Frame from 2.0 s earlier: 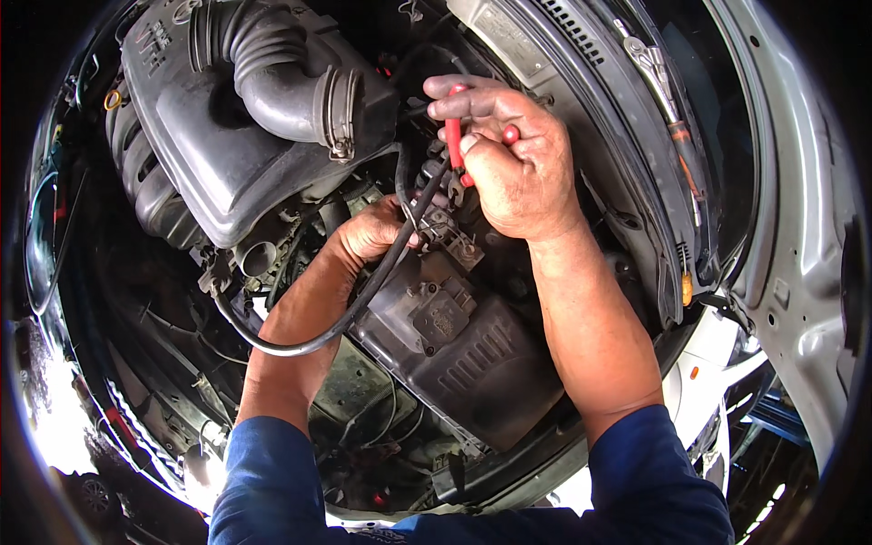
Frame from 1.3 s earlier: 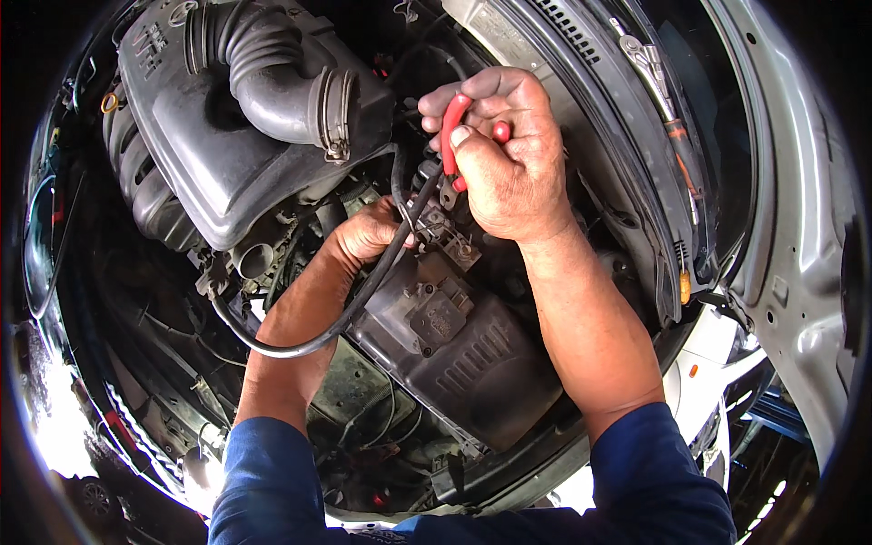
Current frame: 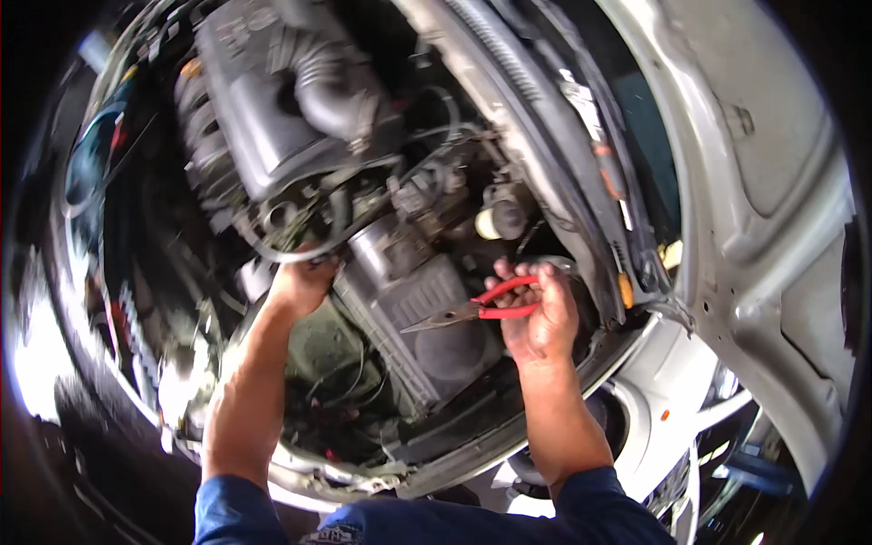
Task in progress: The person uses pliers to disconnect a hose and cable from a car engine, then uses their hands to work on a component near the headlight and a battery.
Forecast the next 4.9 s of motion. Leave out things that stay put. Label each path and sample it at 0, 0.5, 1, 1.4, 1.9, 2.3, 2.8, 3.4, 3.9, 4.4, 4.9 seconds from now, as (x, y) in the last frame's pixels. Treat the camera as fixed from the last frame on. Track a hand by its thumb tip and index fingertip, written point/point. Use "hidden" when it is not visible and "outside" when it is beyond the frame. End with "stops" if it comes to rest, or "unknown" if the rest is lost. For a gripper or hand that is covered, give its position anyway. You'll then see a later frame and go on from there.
red-handled long-nose pliers: (480, 307) (423, 414) (421, 456) (537, 209) (478, 172) (464, 169) (464, 164) (462, 167) (461, 171) (453, 172) (452, 175)
left hand: (336, 255)/(331, 241) (383, 445)/(389, 421) (380, 453)/(392, 441) (293, 398)/(272, 378) (294, 397)/(279, 387) (292, 398)/(280, 392) (291, 401)/(279, 393) (289, 403)/(279, 394) (287, 405)/(277, 395) (282, 411)/(271, 401) (283, 414)/(271, 402)
right hand: (551, 265)/(541, 264) (477, 368)/(469, 367) (435, 461)/(432, 445) (559, 236)/(566, 217) (503, 170)/(498, 164) (489, 170)/(482, 159) (494, 158)/(482, 157) (481, 154)/(477, 151) (483, 162)/(482, 154) (479, 166)/(480, 160) (481, 167)/(482, 162)

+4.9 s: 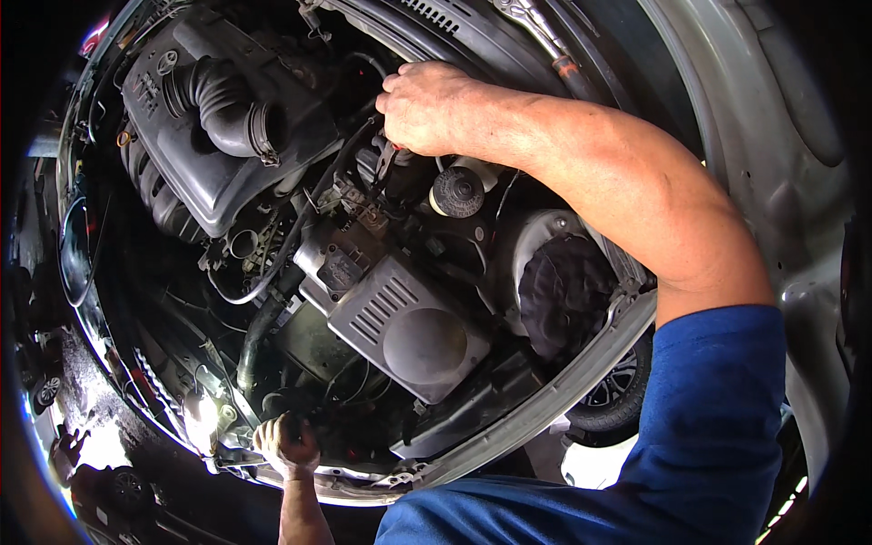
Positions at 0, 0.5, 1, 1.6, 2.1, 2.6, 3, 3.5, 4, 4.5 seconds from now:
red-handled long-nose pliers: (390, 153) (391, 150) (392, 149) (385, 152) (394, 153) (398, 156) (399, 154) (404, 155) (409, 154) (401, 159)
left hand: (303, 423)/(290, 415) (304, 423)/(292, 415) (307, 421)/(294, 413) (289, 381)/(286, 371) (326, 219)/(337, 197) (355, 228)/(384, 182) (354, 227)/(383, 179) (359, 222)/(385, 175) (364, 223)/(386, 175) (339, 219)/(354, 198)
right hand: (420, 133)/(422, 126) (418, 127)/(419, 120) (422, 131)/(424, 125) (416, 130)/(418, 123) (413, 126)/(409, 119) (417, 131)/(414, 120) (421, 129)/(416, 119) (432, 132)/(430, 123) (437, 131)/(433, 121) (459, 159)/(456, 133)

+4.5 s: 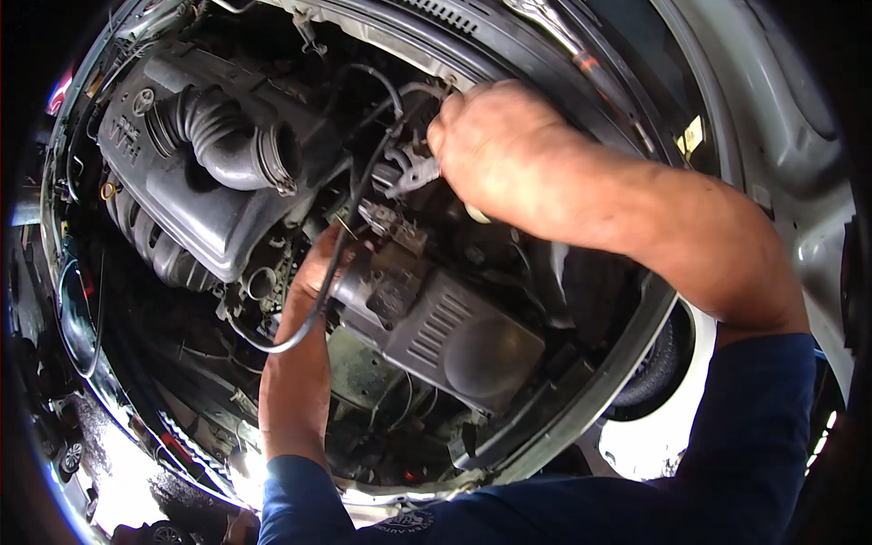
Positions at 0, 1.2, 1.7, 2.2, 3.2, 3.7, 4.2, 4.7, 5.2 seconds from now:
red-handled long-nose pliers: (424, 172) (362, 543) (346, 520) (338, 511) hidden hidden hidden hidden hidden
left hand: (359, 243)/(366, 219) (344, 499)/(358, 492) (333, 485)/(326, 481) (326, 493)/(303, 496) (456, 330)/(436, 278) (460, 330)/(437, 283) (463, 328)/(439, 280) (431, 327)/(416, 295) (355, 213)/(375, 211)
right hand: (485, 164)/(476, 138) (452, 403)/(438, 368) (455, 163)/(476, 128) (388, 151)/(403, 147) (410, 179)/(409, 174) (408, 178)/(409, 175) (400, 157)/(407, 167) (400, 179)/(412, 175) (397, 176)/(416, 173)

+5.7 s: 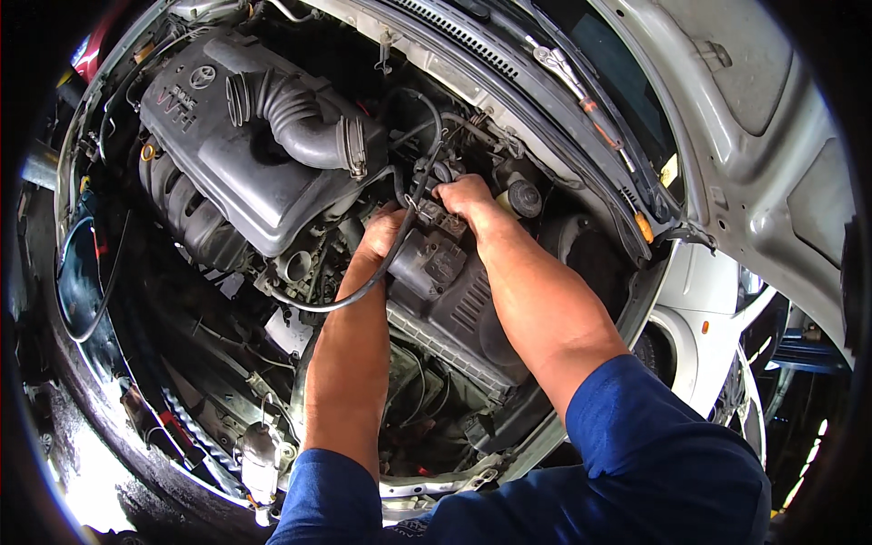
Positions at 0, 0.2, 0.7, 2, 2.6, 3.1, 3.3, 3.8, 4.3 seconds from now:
red-handled long-nose pliers: hidden hidden hidden hidden hidden (342, 517) (342, 517) (339, 513) (311, 445)
short black rubber hose: (443, 173) (441, 171) (439, 166) (437, 172) (447, 152) (464, 397) (443, 478) outside outside
left hand: (413, 220)/(414, 207) (410, 214)/(409, 204) (412, 209)/(417, 197) (368, 267)/(360, 263) (378, 313)/(365, 303) (439, 416)/(432, 390) (433, 492)/(434, 477) outside outside
right hand: (431, 189)/(443, 188) (419, 177)/(440, 179) (428, 165)/(449, 169) (426, 152)/(431, 158) (454, 154)/(478, 161) (481, 394)/(465, 395) (469, 477)/(449, 471) (361, 505)/(351, 486) (320, 448)/(321, 425)

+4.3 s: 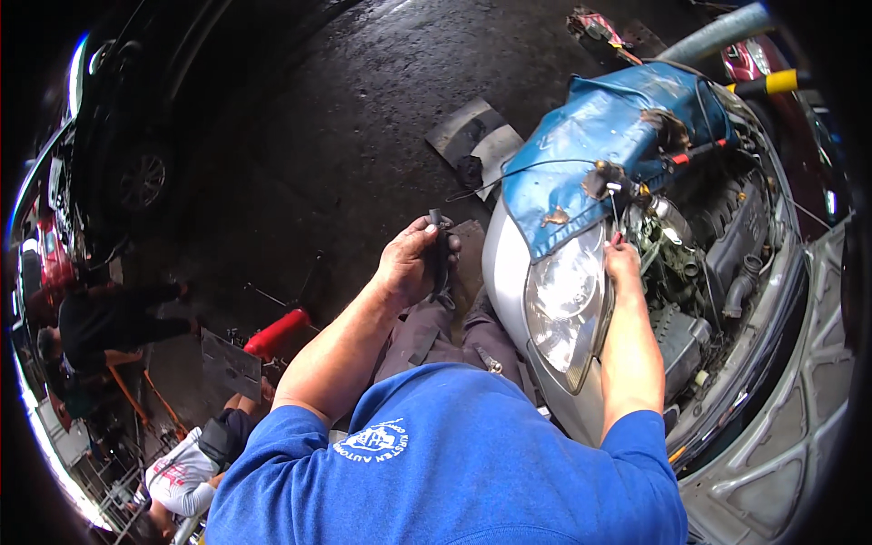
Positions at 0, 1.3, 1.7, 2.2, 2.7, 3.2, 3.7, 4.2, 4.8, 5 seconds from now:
red-handled long-nose pliers: (616, 237) (401, 276) (377, 281) (387, 265) (371, 243) (360, 231) (348, 202) (319, 232) (304, 269) (330, 243)
short black rubber hose: (440, 253) (363, 288) (341, 294) (349, 268) (337, 233) (317, 212) (313, 203) (285, 274) (319, 285) (324, 295)
left hand: (431, 227)/(444, 219) (344, 265)/(341, 245) (320, 273)/(317, 251) (334, 255)/(335, 233) (325, 222)/(341, 224) (301, 206)/(320, 211) (293, 205)/(304, 198) (233, 245)/(284, 259) (270, 252)/(269, 252) (266, 252)/(276, 255)
right hand: (601, 238)/(612, 245) (429, 301)/(434, 289) (408, 304)/(410, 291) (409, 285)/(397, 249) (395, 275)/(395, 257) (367, 263)/(371, 245) (352, 252)/(359, 213) (346, 263)/(316, 249) (337, 301)/(317, 286) (356, 270)/(333, 257)

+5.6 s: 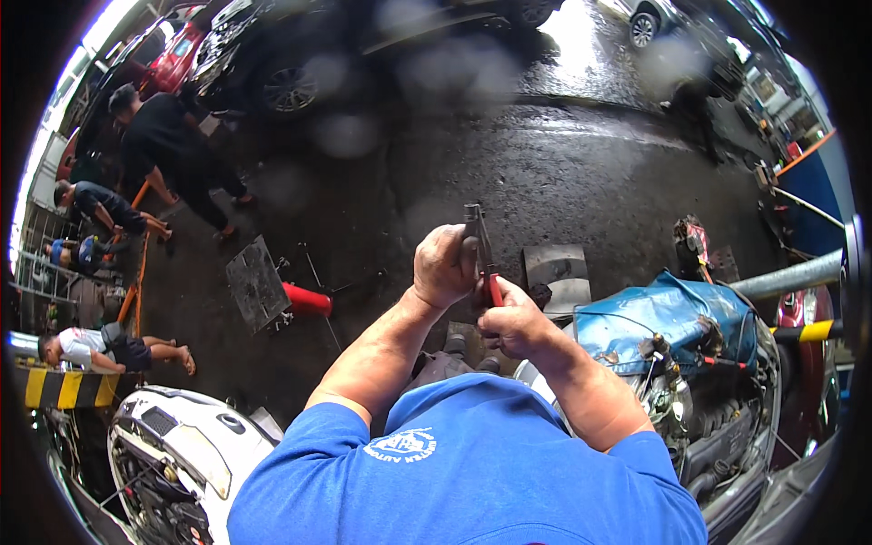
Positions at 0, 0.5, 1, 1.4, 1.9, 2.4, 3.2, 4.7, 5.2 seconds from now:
red-handled long-nose pliers: (489, 268) (491, 267) (500, 266) (512, 264) (500, 272) (508, 275) (510, 271) (516, 275) (503, 281)
short black rubber hose: (473, 251) (473, 251) (478, 244) (478, 262) (479, 250) (490, 258) (489, 262) (492, 267) (482, 272)
left hand: (474, 232)/(473, 235) (479, 231)/(475, 237) (482, 230)/(484, 247) (479, 224)/(486, 256) (487, 237)/(490, 231) (488, 249)/(500, 247) (485, 239)/(495, 253) (501, 233)/(508, 243) (480, 246)/(497, 257)
right hand: (485, 318)/(476, 294) (490, 309)/(484, 288) (498, 302)/(496, 285) (513, 281)/(516, 263) (497, 313)/(492, 294) (501, 310)/(491, 288) (513, 289)/(518, 271) (510, 296)/(520, 286) (506, 319)/(490, 294)

